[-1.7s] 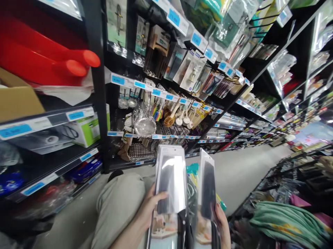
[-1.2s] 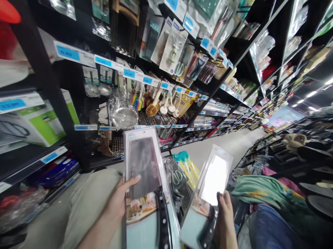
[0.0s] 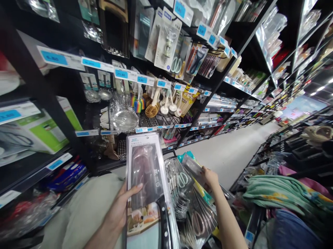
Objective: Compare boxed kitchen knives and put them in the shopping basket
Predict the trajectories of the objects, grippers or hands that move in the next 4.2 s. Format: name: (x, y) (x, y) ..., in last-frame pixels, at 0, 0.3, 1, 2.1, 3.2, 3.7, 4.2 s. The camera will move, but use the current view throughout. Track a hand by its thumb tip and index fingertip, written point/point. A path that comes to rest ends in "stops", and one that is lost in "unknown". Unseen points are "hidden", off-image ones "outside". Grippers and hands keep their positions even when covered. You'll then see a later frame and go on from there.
boxed cleaver with black handle: (197, 174) (199, 175) (193, 175) (193, 175) (179, 184) stops
boxed cleaver with black handle: (148, 194) (147, 194) (146, 194) (147, 190) (155, 192) (216, 181) hidden
left hand: (143, 186)/(137, 175) (142, 186)/(138, 175) (142, 186)/(137, 174) (143, 186)/(138, 174) (145, 179)/(147, 172) (145, 181)/(143, 173) (144, 180)/(143, 171)
right hand: (201, 173)/(202, 170) (207, 172)/(206, 169) (196, 174)/(196, 170) (198, 178)/(199, 171) (174, 193)/(174, 193) (203, 191)/(192, 192) unknown

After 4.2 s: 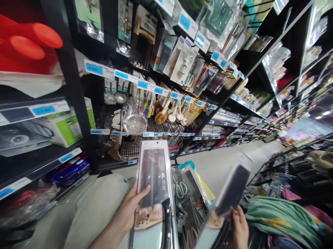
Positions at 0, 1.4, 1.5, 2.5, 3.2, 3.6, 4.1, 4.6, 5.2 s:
boxed cleaver with black handle: hidden (192, 186) (193, 186) (197, 196) (197, 196) (197, 196) hidden hidden hidden
boxed cleaver with black handle: (153, 196) (154, 195) (154, 195) (162, 198) (171, 198) (256, 218) (195, 187) (194, 186) (192, 185)
left hand: (150, 184)/(148, 175) (151, 185)/(149, 175) (152, 185)/(149, 175) (157, 190)/(156, 179) (156, 212)/(170, 197) (155, 191)/(165, 189) (152, 186)/(155, 185) stops

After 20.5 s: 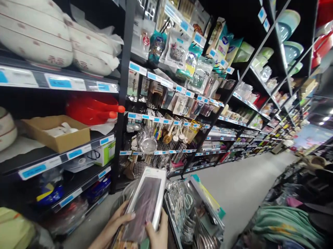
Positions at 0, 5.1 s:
cleaver in white-edged box: (143, 211) (227, 184)
left hand: (134, 210)/(136, 200) (148, 191)/(142, 191)
right hand: (149, 217)/(159, 203) (223, 183)/(221, 182)

